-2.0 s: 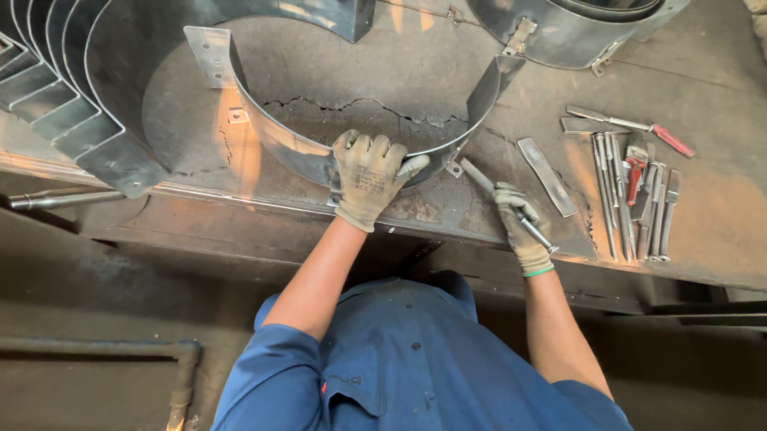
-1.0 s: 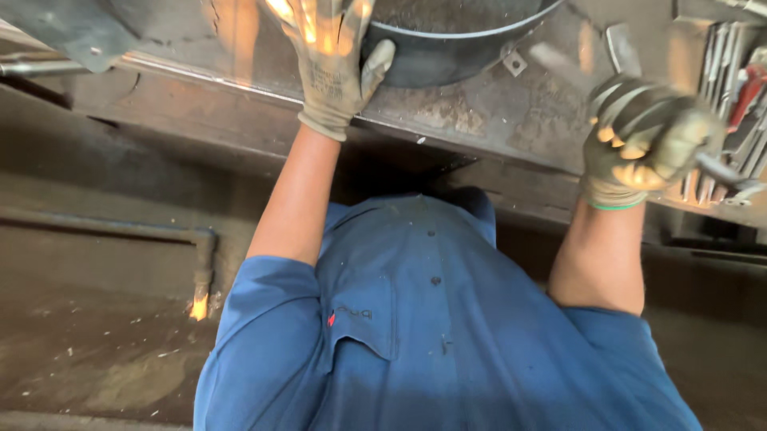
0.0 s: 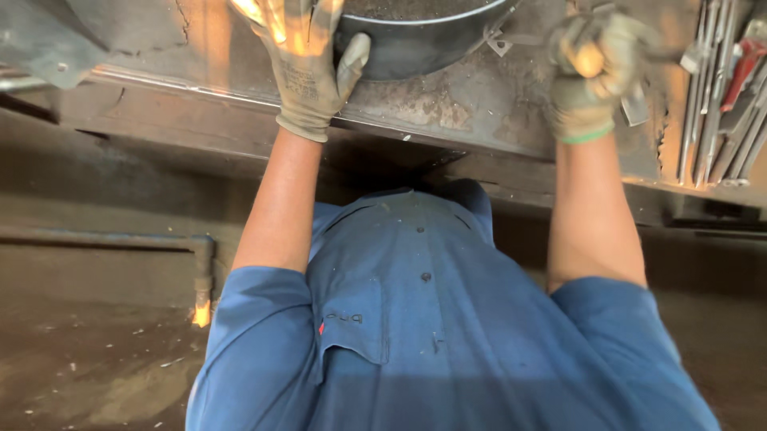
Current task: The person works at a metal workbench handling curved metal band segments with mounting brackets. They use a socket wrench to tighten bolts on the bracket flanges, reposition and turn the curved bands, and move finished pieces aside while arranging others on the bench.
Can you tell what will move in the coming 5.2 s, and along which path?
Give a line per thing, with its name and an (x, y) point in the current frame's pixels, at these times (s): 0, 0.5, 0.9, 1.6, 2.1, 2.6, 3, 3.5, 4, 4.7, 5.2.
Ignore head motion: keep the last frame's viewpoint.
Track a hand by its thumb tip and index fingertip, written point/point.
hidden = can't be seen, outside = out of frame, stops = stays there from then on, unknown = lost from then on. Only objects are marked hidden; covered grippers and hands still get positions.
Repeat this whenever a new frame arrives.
steel chisel with round shank: (605, 50) (653, 51) (634, 64) (643, 80) (593, 68) (629, 73) (606, 79) (581, 69) (589, 74) (583, 117) (584, 107)
left hand: (364, 40)/outside (366, 37)/outside (365, 41)/outside (361, 39)/outside (362, 38)/outside (365, 34)/outside (366, 32)/outside (367, 32)/outside (360, 32)/outside (313, 97)/(286, 55) (442, 138)/(407, 66)
right hand: (615, 62)/(596, 57) (646, 41)/(622, 66) (621, 62)/(611, 80) (616, 75)/(598, 94) (610, 72)/(608, 73) (622, 62)/(606, 89) (596, 58)/(580, 82) (582, 96)/(575, 119) (603, 63)/(581, 76) (616, 113)/(584, 120) (624, 106)/(591, 115)

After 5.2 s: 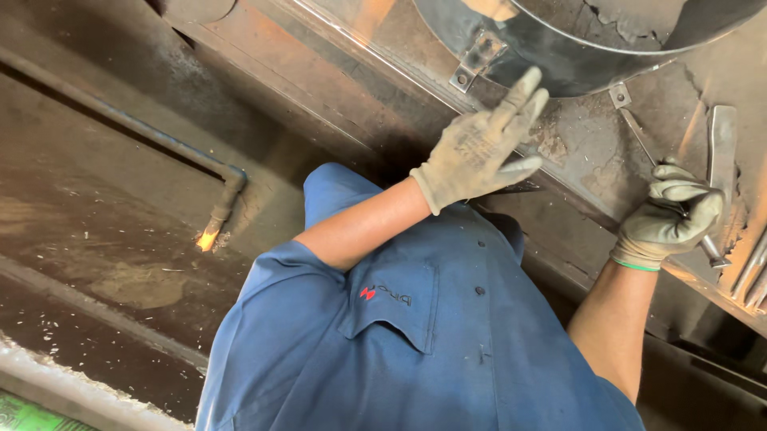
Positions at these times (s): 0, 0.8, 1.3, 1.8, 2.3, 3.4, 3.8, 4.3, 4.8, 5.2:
curved steel band with brackets: (551, 60) (551, 60) (551, 60) (558, 61) (552, 61) (503, 81) (494, 89) (504, 90) (557, 119) (596, 74)
steel chisel with round shank: (674, 189) (663, 182) (645, 91) (680, 153) (689, 196) (666, 197) (668, 198) (677, 197) (688, 235) (666, 233)
right hand: (716, 202)/(676, 199) (692, 176)/(647, 197) (676, 81)/(640, 115) (719, 163)/(687, 163) (686, 203)/(681, 195) (648, 191)/(648, 188) (648, 196)/(652, 189) (668, 191)/(683, 179) (687, 230)/(702, 205) (666, 218)/(659, 207)

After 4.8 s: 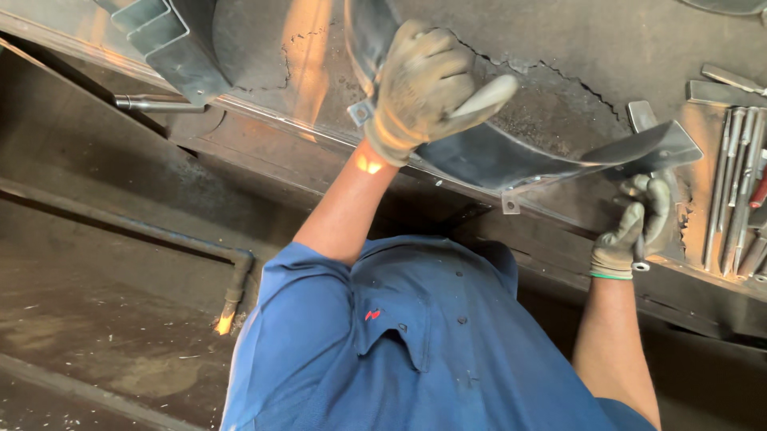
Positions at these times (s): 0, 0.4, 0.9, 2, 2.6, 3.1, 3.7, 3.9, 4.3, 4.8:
curved steel band with brackets: (449, 144) (479, 103) (489, 112) (463, 106) (463, 98) (444, 107) (441, 127) (422, 111) (421, 105) (367, 108)
steel chisel with round shank: (641, 215) (623, 219) (623, 210) (612, 207) (608, 206) (582, 222) (599, 268) (640, 219) (622, 188) (622, 189)
left hand: (502, 87)/(458, 101) (531, 31)/(492, 28) (550, 55)/(566, 44) (478, 62)/(462, 60) (582, 180)/(612, 130) (545, 146)/(534, 139) (491, 140)/(488, 124) (549, 211)/(571, 167) (586, 221)/(612, 175) (484, 218)/(510, 185)
right hand: (636, 211)/(645, 186) (616, 205)/(611, 197) (617, 193)/(623, 188) (599, 185)/(606, 187) (595, 186)/(604, 184) (567, 204)/(572, 193) (575, 250)/(573, 242) (615, 216)/(622, 202) (591, 201)/(608, 189) (601, 199)/(602, 190)

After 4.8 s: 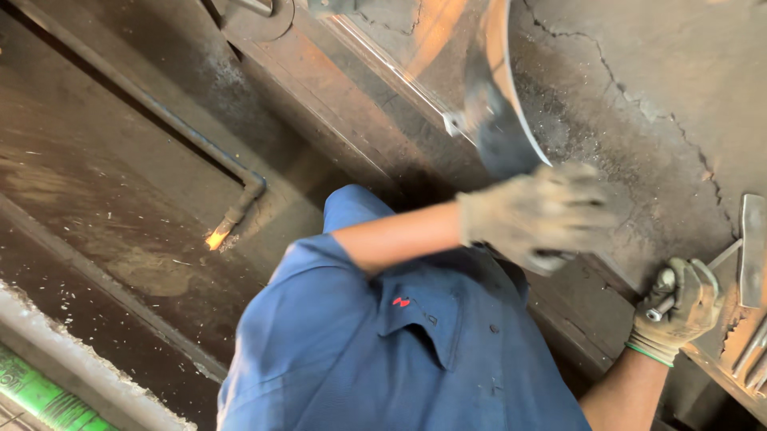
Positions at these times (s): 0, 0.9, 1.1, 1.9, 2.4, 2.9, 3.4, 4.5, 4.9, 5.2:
curved steel band with brackets: (494, 96) outside outside outside outside stops
steel chisel with round shank: (695, 278) (694, 272) (698, 276) (699, 269) (700, 275) (757, 304) (728, 307) (752, 297) stops
right hand: (669, 279)/(671, 270) (665, 270)/(667, 263) (663, 268)/(675, 256) (659, 266)/(671, 258) (662, 270)/(669, 256) (740, 308)/(735, 289) (674, 288)/(680, 282) (681, 270)/(684, 271) (676, 266)/(681, 265) (676, 265)/(687, 257)

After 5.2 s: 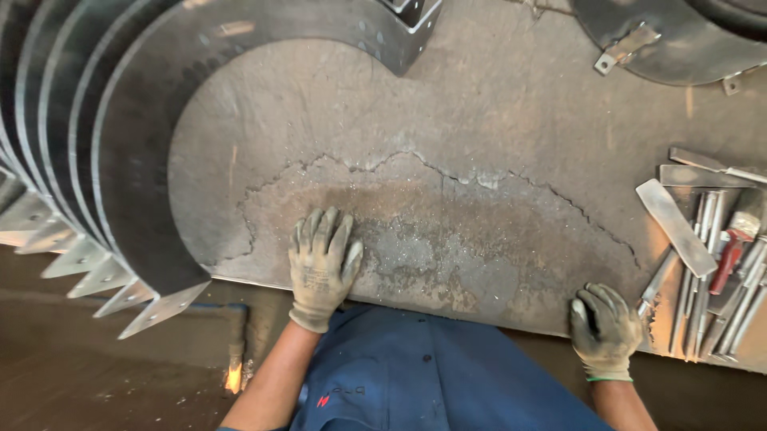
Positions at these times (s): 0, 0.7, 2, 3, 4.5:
curved steel band with brackets: (671, 54) hidden hidden (673, 53) (649, 137)
nested pair of curved steel bands: (719, 22) hidden hidden (730, 10) (638, 62)
flat steel bar: (676, 227) (676, 225) (700, 275) stops
steel scraper with wide blade: (717, 165) (717, 165) (756, 157) (751, 153) (751, 153)
right hand: (578, 301)/(582, 291) (658, 205)/(651, 210) (692, 191)/(696, 182) (639, 16)/(674, 4) (627, 133)/(644, 128)

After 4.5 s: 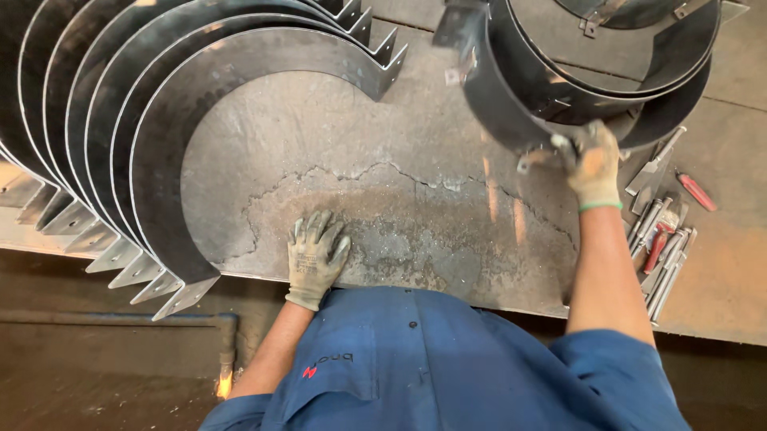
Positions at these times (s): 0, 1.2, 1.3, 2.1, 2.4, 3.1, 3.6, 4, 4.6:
curved steel band with brackets: (575, 146) (502, 279) stops
left hand: (348, 240)/(340, 222) (345, 207)/(320, 174) (341, 191)/(329, 166) (334, 241)/(319, 223) (341, 243)/(325, 217) (345, 242)/(329, 213) stops
right hand: (557, 143)/(570, 139) (545, 260)/(554, 249) (559, 250)/(564, 238) (550, 283)/(574, 259) (555, 287)/(577, 265) (554, 284)/(573, 268) (556, 287)/(576, 268) (558, 287)/(578, 268) (560, 284)/(570, 272)

